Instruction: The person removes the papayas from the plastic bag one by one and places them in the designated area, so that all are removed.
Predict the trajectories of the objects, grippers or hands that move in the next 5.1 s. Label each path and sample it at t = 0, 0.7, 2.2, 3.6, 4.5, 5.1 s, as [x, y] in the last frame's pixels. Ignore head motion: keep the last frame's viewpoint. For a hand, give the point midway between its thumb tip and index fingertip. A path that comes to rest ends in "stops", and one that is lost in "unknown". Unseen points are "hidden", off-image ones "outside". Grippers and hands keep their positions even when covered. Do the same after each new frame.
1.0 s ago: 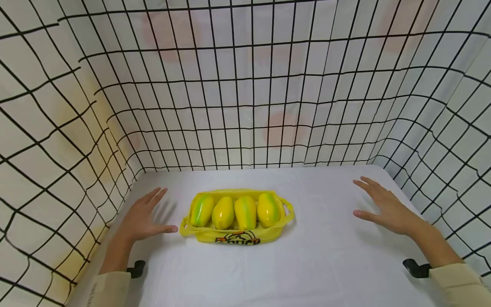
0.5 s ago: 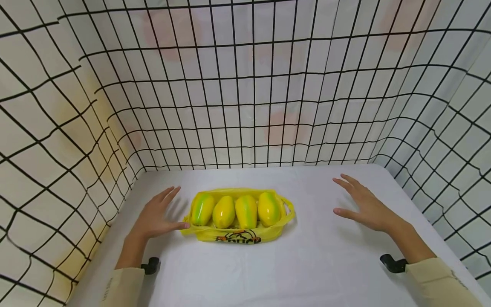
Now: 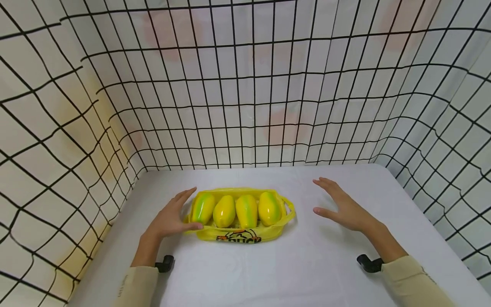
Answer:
yellow papaya: [270, 208] [270, 208] [269, 208] [298, 201] [303, 209] [303, 208]
right hand: [318, 196] [288, 200] [270, 203] [301, 194] [305, 201] [305, 201]

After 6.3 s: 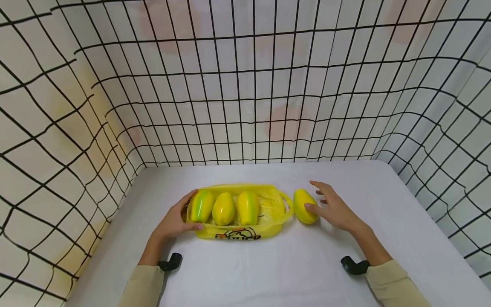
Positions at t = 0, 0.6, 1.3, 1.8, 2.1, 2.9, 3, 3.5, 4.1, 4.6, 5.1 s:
yellow papaya: [248, 207] [248, 207] [248, 207] [248, 207] [248, 207] [247, 206] [248, 206] [249, 206] [253, 205] [262, 201] [274, 196]
right hand: [311, 193] [304, 189] [288, 190] [273, 194] [264, 198] [251, 198] [249, 199] [251, 199] [254, 196] [263, 191] [275, 186]

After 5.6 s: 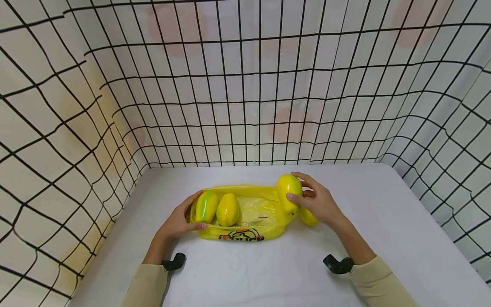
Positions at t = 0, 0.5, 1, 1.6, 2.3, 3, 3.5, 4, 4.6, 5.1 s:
yellow papaya: [290, 194] [303, 193] [318, 193] [330, 196] [332, 204] [328, 205] [328, 206] [331, 207] stops
right hand: [293, 185] [306, 183] [320, 183] [333, 186] [334, 192] [331, 195] [330, 196] [332, 197] [336, 193] [339, 189]

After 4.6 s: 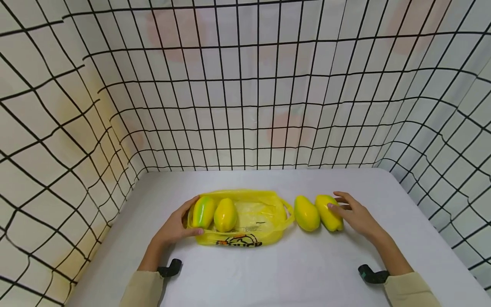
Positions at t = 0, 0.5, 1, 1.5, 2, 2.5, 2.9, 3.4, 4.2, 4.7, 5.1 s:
right hand: [334, 198] [337, 193] [333, 185] [319, 183] [301, 186] [285, 190] [274, 192] [264, 194] [245, 202] [236, 205] [231, 206]

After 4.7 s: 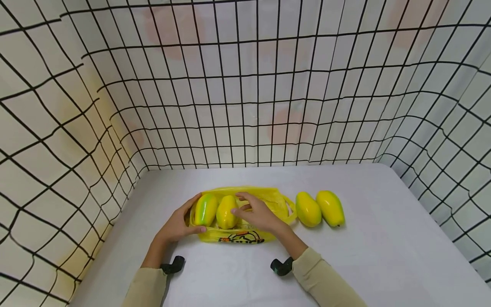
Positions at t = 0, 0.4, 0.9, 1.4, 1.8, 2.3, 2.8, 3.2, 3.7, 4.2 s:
yellow papaya: [227, 211] [227, 211] [230, 211] [232, 211] [235, 210] [242, 209] [252, 206] [261, 203] [274, 198] [294, 195]
right hand: [237, 202] [232, 203] [230, 205] [232, 206] [236, 205] [243, 203] [253, 200] [262, 197] [275, 193] [297, 189]

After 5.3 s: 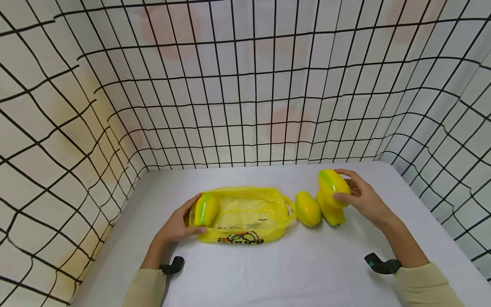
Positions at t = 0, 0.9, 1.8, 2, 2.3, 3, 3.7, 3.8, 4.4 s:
yellow papaya: [334, 188] [352, 192] [354, 206] stops
right hand: [336, 181] [354, 183] [355, 198] [354, 199] [353, 199] [354, 197] [363, 187] [362, 185] [344, 177]

